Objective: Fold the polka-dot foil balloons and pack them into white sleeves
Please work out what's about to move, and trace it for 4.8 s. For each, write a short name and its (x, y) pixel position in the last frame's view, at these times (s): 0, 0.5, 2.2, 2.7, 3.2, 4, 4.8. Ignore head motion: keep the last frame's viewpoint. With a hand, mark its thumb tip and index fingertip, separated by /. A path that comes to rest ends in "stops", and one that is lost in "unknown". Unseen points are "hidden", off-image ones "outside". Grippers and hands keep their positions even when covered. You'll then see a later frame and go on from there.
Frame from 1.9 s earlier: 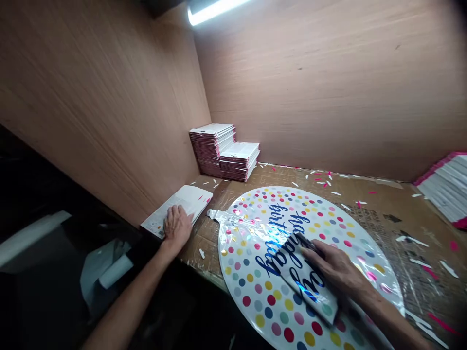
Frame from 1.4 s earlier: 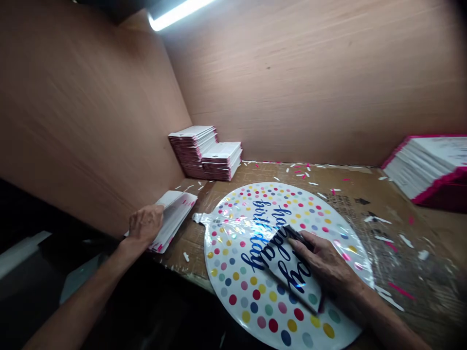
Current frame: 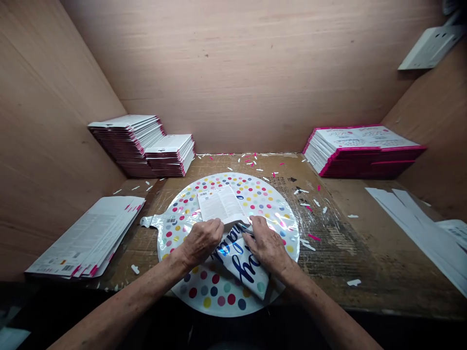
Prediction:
polka-dot foil balloon: (244, 261) (247, 245) hidden hidden hidden hidden hidden
white paper sleeve: (222, 208) (228, 194) (231, 221) (245, 237) (257, 258) stops
left hand: (217, 228)/(218, 235) (232, 230)/(214, 210) (217, 220)/(244, 219) (229, 230)/(223, 233) (256, 253)/(259, 236) stops
right hand: (246, 232)/(247, 218) (255, 215)/(255, 220) unknown

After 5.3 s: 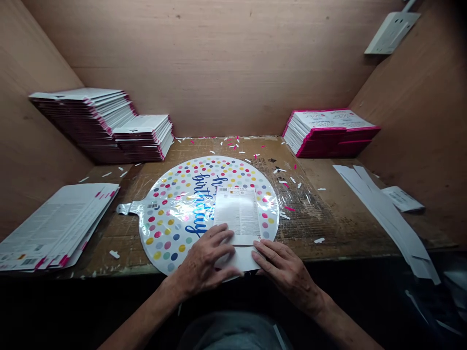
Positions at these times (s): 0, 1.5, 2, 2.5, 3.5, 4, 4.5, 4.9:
white paper sleeve: (237, 226) (208, 201) (172, 175) (137, 124) stops
polka-dot foil balloon: (207, 214) (207, 214) (207, 214) (207, 214) (206, 193) (215, 199) (211, 202) (210, 206)
left hand: (237, 267)/(235, 251) (205, 213)/(203, 212) (151, 179)/(155, 186) (112, 127)/(114, 132) unknown
right hand: (259, 267)/(250, 254) (213, 222)/(214, 222) (208, 250)/(212, 256) (255, 182)/(260, 184) (149, 199)/(150, 202) (159, 195)/(159, 201) (197, 168)/(201, 174) (192, 165)/(197, 171)

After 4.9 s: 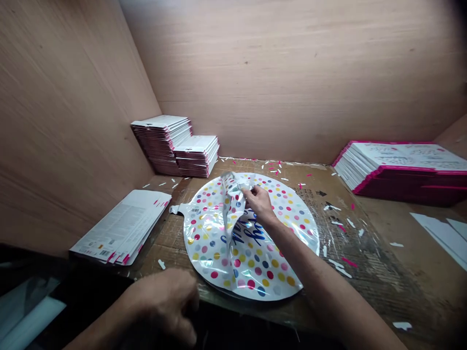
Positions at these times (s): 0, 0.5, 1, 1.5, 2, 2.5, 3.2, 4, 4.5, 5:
polka-dot foil balloon: (259, 236) (264, 240) (277, 241) (269, 235) (276, 246) (289, 231) (267, 248) (273, 204) (273, 194) (347, 142)
left hand: (207, 300)/(196, 305) (240, 179)/(236, 176) (263, 237)/(248, 215) (258, 252)/(244, 223) (249, 268)/(243, 279) (283, 201)/(273, 208) (241, 238)/(253, 229) (255, 204)/(250, 192) (259, 205)/(247, 188) (276, 213)/(266, 207)
right hand: (242, 189)/(245, 195) (271, 203)/(273, 209) (297, 214)/(302, 211) (249, 181)/(247, 176) (269, 190)/(262, 188) (252, 275)/(259, 244) (311, 247)/(290, 239) (296, 204)/(301, 210) (307, 194)/(297, 193) (362, 167)/(353, 175)

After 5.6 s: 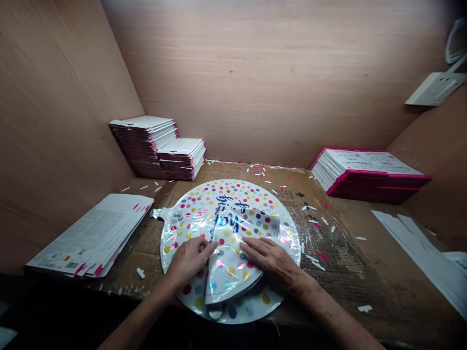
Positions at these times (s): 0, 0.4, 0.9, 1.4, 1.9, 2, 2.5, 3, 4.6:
polka-dot foil balloon: (235, 258) (234, 230) (242, 226) (248, 220) (245, 237) (245, 223) (248, 223) (240, 241) (261, 328)
white paper sleeve: (93, 232) (93, 232) (93, 232) (93, 232) (93, 232) (93, 232) (93, 232) (93, 232) (234, 250)
left hand: (216, 243)/(213, 245) (214, 250)/(222, 233) (221, 225)/(219, 222) (227, 222)/(228, 210) (222, 244)/(240, 238) (228, 236)/(238, 231) (236, 215)/(229, 216) (233, 213)/(228, 210) (212, 239)/(217, 242)
right hand: (257, 261)/(242, 248) (252, 231)/(244, 235) (256, 221)/(259, 231) (234, 229)/(231, 224) (264, 247)/(253, 245) (265, 229)/(259, 232) (261, 214)/(264, 218) (242, 227)/(242, 222) (256, 305)/(249, 304)

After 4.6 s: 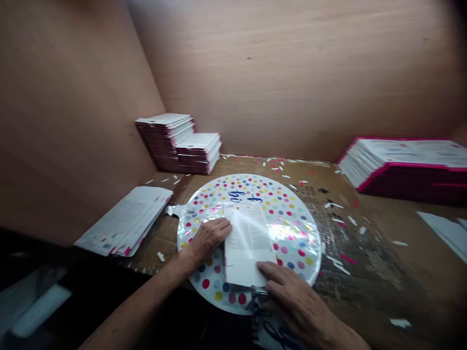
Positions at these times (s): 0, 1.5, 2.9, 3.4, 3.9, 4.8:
polka-dot foil balloon: (274, 321) (279, 263) hidden hidden hidden hidden
white paper sleeve: (248, 243) (257, 214) hidden (268, 255) (286, 271) (286, 264)
left hand: (226, 231)/(231, 233) (259, 242)/(263, 240) unknown
right hand: (270, 299)/(263, 297) (287, 236)/(290, 247) unknown

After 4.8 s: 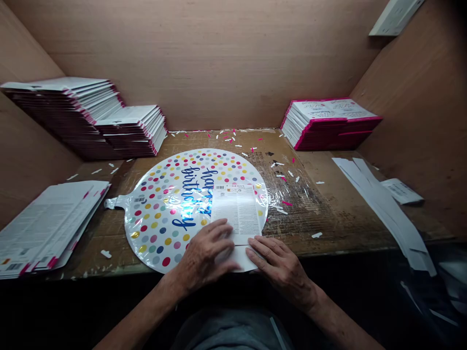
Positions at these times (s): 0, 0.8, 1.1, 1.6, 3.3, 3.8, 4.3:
white paper sleeve: (235, 224) (234, 212) (229, 214) (249, 217) (111, 114) stops
polka-dot foil balloon: (195, 207) (195, 207) (195, 207) (195, 207) (195, 207) (200, 196) (205, 197)
left hand: (238, 262)/(235, 245) (233, 246)/(231, 246) (230, 236)/(225, 234) (223, 237)/(209, 231) (200, 235)/(188, 211) (189, 240)/(197, 238) (151, 187)/(151, 191)
right hand: (253, 266)/(244, 252) (250, 239)/(250, 243) (246, 230)/(249, 230) (267, 253)/(260, 245) (234, 166)/(242, 166) (136, 202)/(137, 191) (146, 196)/(154, 202)

